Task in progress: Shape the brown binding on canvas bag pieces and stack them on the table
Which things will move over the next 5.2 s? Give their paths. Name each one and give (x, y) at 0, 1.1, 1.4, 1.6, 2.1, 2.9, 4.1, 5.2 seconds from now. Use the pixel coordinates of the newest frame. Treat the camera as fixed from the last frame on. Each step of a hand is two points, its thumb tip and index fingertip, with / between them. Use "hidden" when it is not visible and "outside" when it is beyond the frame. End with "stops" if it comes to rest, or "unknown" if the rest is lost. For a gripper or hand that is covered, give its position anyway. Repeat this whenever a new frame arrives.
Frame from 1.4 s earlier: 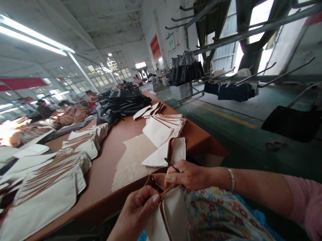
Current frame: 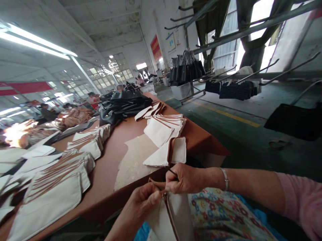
cream canvas bag piece with brown binding: (170, 214) (175, 215) (151, 228) (162, 221) (154, 222) (165, 210) (163, 213) (170, 217)
thin dark metal hand tool: (173, 173) (167, 168) (148, 182) (157, 167) (165, 165) (165, 188) (177, 190) (172, 177)
left hand: (161, 191)/(159, 205) (153, 202)/(148, 214) (152, 194)/(150, 209) (138, 216)/(137, 235) (150, 213)/(151, 210) (161, 194)/(161, 202) (155, 187)/(160, 201) (167, 196)/(163, 209)
right hand: (169, 191)/(175, 192) (165, 180)/(166, 178) (151, 215)/(149, 198) (155, 196)/(156, 190) (163, 183)/(158, 178) (163, 189)/(162, 190) (168, 195)/(165, 200) (164, 195)/(173, 199)

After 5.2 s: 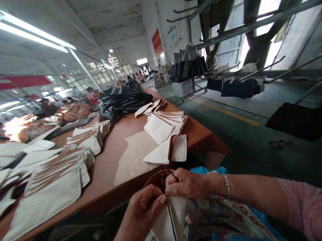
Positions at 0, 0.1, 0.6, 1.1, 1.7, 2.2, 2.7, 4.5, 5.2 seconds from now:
cream canvas bag piece with brown binding: (170, 216) (172, 214) (175, 213) (177, 214) (180, 215) (177, 217) (177, 217) (156, 128) (157, 129)
cream canvas bag piece with brown binding: (168, 150) (168, 150) (168, 150) (168, 150) (168, 150) (168, 150) (168, 150) (165, 147) (163, 157)
thin dark metal hand tool: (173, 175) (173, 176) (176, 174) (175, 176) (176, 176) (175, 176) (175, 175) (168, 112) (159, 134)
left hand: (168, 195)/(163, 207) (170, 198)/(163, 204) (157, 197)/(161, 194) (158, 198)/(163, 200) (160, 204)/(166, 198) (164, 194)/(166, 203) (165, 203)/(166, 206) (158, 165)/(164, 152) (154, 160)/(155, 163)
right hand: (165, 193)/(173, 197) (165, 194)/(172, 199) (167, 193)/(170, 200) (166, 196)/(174, 203) (171, 197)/(169, 199) (173, 197)/(170, 203) (174, 199)/(170, 202) (163, 120)/(164, 122) (157, 168)/(153, 156)

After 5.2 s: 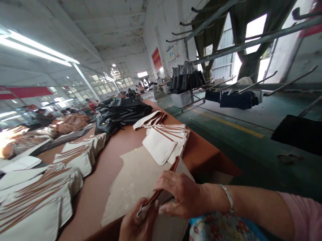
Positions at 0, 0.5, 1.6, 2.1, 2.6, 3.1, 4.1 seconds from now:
cream canvas bag piece with brown binding: (170, 201) outside outside outside outside outside outside
thin dark metal hand tool: (163, 161) (146, 233) (162, 215) (166, 203) (174, 203) (177, 210) (187, 230)
left hand: (157, 201)/(158, 203) outside outside outside outside outside outside
right hand: (162, 218)/(155, 195) outside outside outside outside outside outside

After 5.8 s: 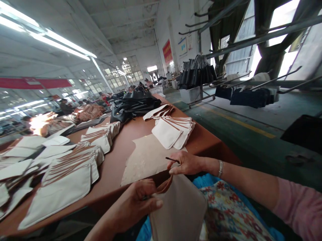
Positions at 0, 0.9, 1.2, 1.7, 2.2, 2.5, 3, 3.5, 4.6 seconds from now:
thin dark metal hand tool: (173, 160) (170, 166) (174, 167) (170, 171) (173, 169) (173, 169) (171, 171) (172, 170) (175, 187)
left hand: (163, 201)/(153, 209) (162, 196)/(158, 200) (166, 195)/(165, 201) (170, 192)/(169, 200) (170, 191)/(169, 201) (170, 191)/(169, 201) (172, 193)/(169, 200) (172, 190)/(171, 199) (174, 193)/(174, 199)
right hand: (171, 175)/(170, 171) (166, 194)/(167, 187) (171, 195)/(172, 188) (168, 204)/(170, 192) (170, 191)/(170, 192) (170, 194)/(171, 192) (170, 193)/(171, 192) (171, 194)/(173, 190) (184, 188)/(190, 186)

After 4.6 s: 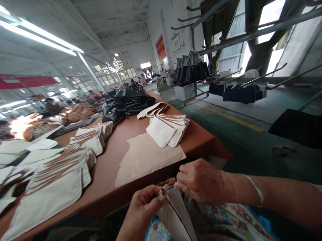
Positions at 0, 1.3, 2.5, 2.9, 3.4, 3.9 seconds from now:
cream canvas bag piece with brown binding: (175, 214) (185, 215) (175, 211) (174, 212) (177, 211) (178, 214)
thin dark metal hand tool: (169, 188) (173, 170) (167, 166) (168, 168) (173, 164) (173, 168)
left hand: (167, 195)/(168, 201) (177, 200)/(176, 206) (165, 188)/(166, 195) (167, 188)/(167, 195) (167, 189)/(169, 196) (171, 190)/(168, 200)
right hand: (177, 189)/(184, 186) (177, 168)/(184, 185) (170, 189)/(169, 187) (170, 190)/(168, 189) (172, 187)/(170, 187) (172, 191)/(171, 189)

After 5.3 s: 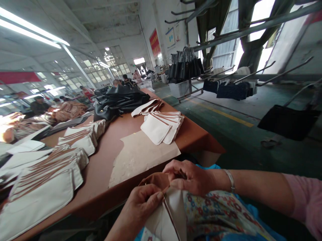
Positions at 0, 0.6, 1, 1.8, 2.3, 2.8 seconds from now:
cream canvas bag piece with brown binding: (166, 213) (168, 210) (169, 212) (170, 214) (170, 213) (172, 217)
thin dark metal hand tool: (177, 174) (171, 166) (173, 170) (170, 176) (167, 166) (168, 169)
left hand: (164, 193)/(160, 207) (163, 197)/(159, 211) (165, 196)/(158, 213) (164, 192)/(161, 204) (156, 198)/(156, 198) (158, 201)/(161, 197)
right hand: (172, 185)/(166, 177) (170, 188)/(177, 191) (174, 195)/(174, 195) (168, 188)/(172, 188) (164, 188)/(168, 194) (164, 192)/(169, 198)

